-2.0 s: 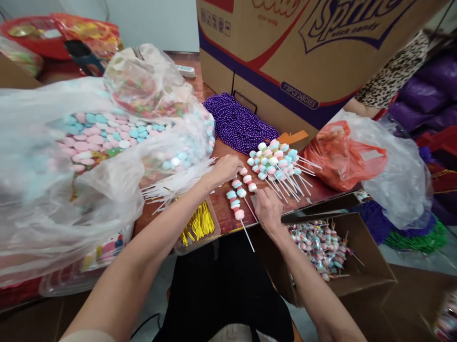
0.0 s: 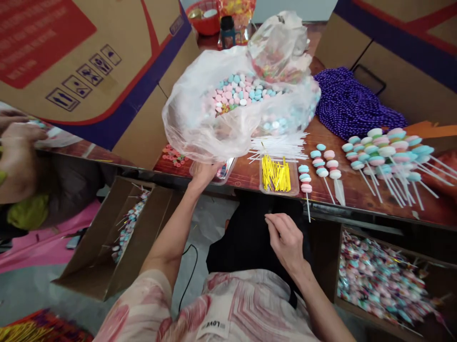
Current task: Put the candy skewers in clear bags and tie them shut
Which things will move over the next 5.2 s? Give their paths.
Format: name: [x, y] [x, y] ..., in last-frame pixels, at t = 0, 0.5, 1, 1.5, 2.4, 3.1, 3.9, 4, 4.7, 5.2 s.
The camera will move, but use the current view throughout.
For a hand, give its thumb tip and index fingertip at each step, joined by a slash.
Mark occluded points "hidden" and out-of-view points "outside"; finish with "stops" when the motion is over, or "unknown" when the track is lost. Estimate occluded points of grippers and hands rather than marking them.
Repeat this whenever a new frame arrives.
pink and blue candy skewer: [306, 181] [306, 181] [306, 181] [306, 181] [306, 181] [303, 182] [306, 198] [302, 200] [290, 204] [282, 198]
clear printed candy bag: hidden [242, 187] [277, 203] [270, 206] [274, 206] [266, 179] [267, 176] [266, 177] [269, 183] [271, 180]
left hand: [220, 162]/[217, 159] [246, 187]/[244, 196] [276, 201]/[278, 203] [287, 205]/[279, 210] [279, 201]/[272, 202] [264, 171]/[261, 176] [268, 169]/[264, 174] [270, 170]/[264, 174] [271, 176]/[266, 177] [281, 183]/[273, 180]
right hand: [270, 220]/[263, 218] [254, 210]/[253, 206] [283, 207]/[282, 213] [287, 207]/[285, 212] [297, 208]/[297, 228] [307, 194]/[306, 198] [327, 216]/[321, 217] [325, 218]/[320, 219] [311, 217]/[309, 223] [301, 216]/[294, 220]

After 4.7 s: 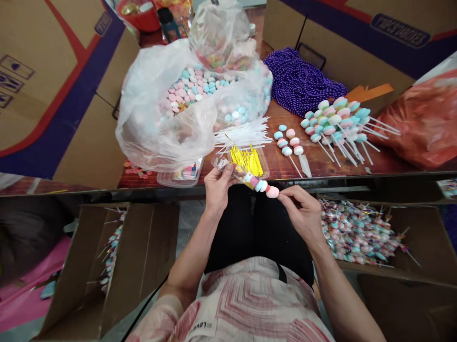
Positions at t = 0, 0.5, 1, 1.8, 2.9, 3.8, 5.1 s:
pink and blue candy skewer: [262, 186] [255, 183] [253, 182] [249, 180] stops
left hand: [233, 164]/[233, 166] [243, 169]/[239, 167] [247, 169]/[247, 170] [248, 169]/[249, 171] [238, 163]/[243, 167] [245, 168]/[247, 172] [249, 172]/[250, 175]
right hand: [279, 194]/[279, 200] [271, 195]/[267, 201] [265, 196]/[264, 204] [262, 194]/[257, 200] [258, 196]/[258, 203] [248, 196]/[261, 188] [253, 188]/[253, 184]

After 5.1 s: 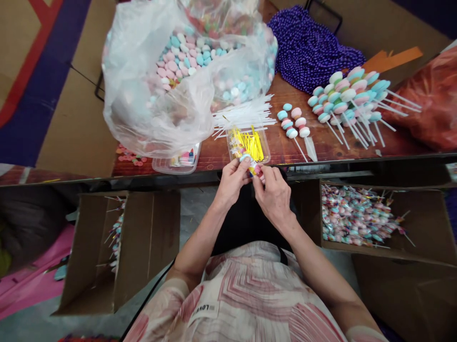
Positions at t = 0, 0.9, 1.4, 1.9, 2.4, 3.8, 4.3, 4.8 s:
pink and blue candy skewer: [251, 165] [243, 164] [242, 161] [235, 155] [242, 151] [205, 152] [215, 148] [232, 151]
clear printed candy bag: [244, 159] [237, 154] [237, 154] [231, 148] [241, 150] [205, 150] [215, 145] [232, 148]
gold twist tie: hidden hidden hidden hidden hidden hidden [244, 137] [223, 167]
left hand: [252, 156]/[253, 160] [240, 150]/[247, 156] [239, 150]/[251, 159] [238, 153]/[251, 157] [251, 173]/[255, 168] [212, 166]/[216, 169] [213, 161]/[219, 168] [229, 169]/[223, 170]
right hand: [256, 174]/[256, 169] [256, 187]/[250, 192] [252, 184]/[243, 180] [252, 186]/[248, 192] [255, 182]/[253, 191] [244, 147]/[243, 148] [245, 139]/[240, 138] [234, 170]/[233, 174]

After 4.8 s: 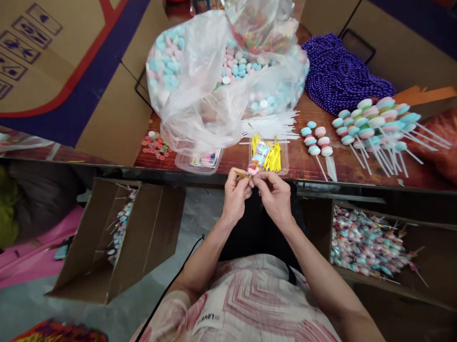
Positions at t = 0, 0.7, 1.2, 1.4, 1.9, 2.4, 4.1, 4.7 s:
pink and blue candy skewer: [258, 161] [273, 171] [282, 175] [275, 166] [288, 173] [299, 192] hidden hidden
clear printed candy bag: [259, 158] [275, 167] [284, 173] [276, 163] [289, 171] [299, 190] hidden hidden
gold twist tie: [246, 175] [265, 192] [267, 192] [273, 191] [281, 193] [296, 216] hidden hidden
left hand: [253, 177]/[245, 178] [268, 186]/[262, 191] unknown
right hand: [257, 180]/[255, 183] [269, 191]/[272, 197] [273, 189]/[272, 191] [279, 190]/[271, 191] [285, 197]/[280, 199] [308, 221]/[298, 223] [259, 206]/[255, 207] [259, 189]/[259, 192]

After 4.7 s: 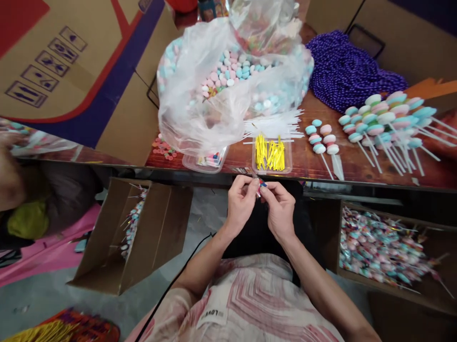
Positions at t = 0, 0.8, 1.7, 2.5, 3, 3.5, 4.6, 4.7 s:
pink and blue candy skewer: [315, 140] [315, 140] [315, 140] [313, 157] [311, 164] [317, 146] [303, 138] [303, 138]
clear printed candy bag: [251, 180] [262, 192] [278, 172] [253, 157] [258, 160] [253, 159] [244, 161] [243, 161]
left hand: [259, 180]/[255, 187] [274, 187]/[269, 202] [280, 163]/[271, 172] [247, 144]/[243, 152] [252, 147]/[243, 152] [244, 146]/[239, 154] [233, 150]/[232, 158] [234, 150]/[232, 159]
right hand: [261, 187]/[261, 190] [282, 188]/[283, 204] [314, 171]/[310, 189] [331, 179]/[325, 181] [335, 184]/[329, 187] [342, 155]/[339, 158] [304, 102]/[327, 118] [300, 108]/[324, 117]

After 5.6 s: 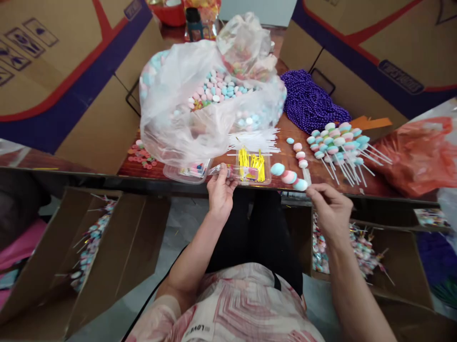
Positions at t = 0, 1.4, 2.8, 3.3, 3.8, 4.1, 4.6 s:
pink and blue candy skewer: [289, 178] [276, 195] [277, 171] [250, 180] [276, 182] [274, 191] [272, 197]
clear printed candy bag: [234, 173] [238, 178] [243, 185] [247, 188] [235, 179] stops
left hand: [227, 161]/[225, 168] [232, 167]/[230, 173] [234, 174]/[236, 181] [239, 180]/[241, 183] [227, 170]/[227, 178] [229, 169]/[232, 179] [229, 168]/[230, 176]
right hand: [307, 189]/[307, 191] [297, 213]/[293, 213] [278, 194]/[274, 197] [267, 191]/[263, 196] [283, 200]/[278, 200] [286, 207]/[281, 211] [289, 212]/[286, 214]

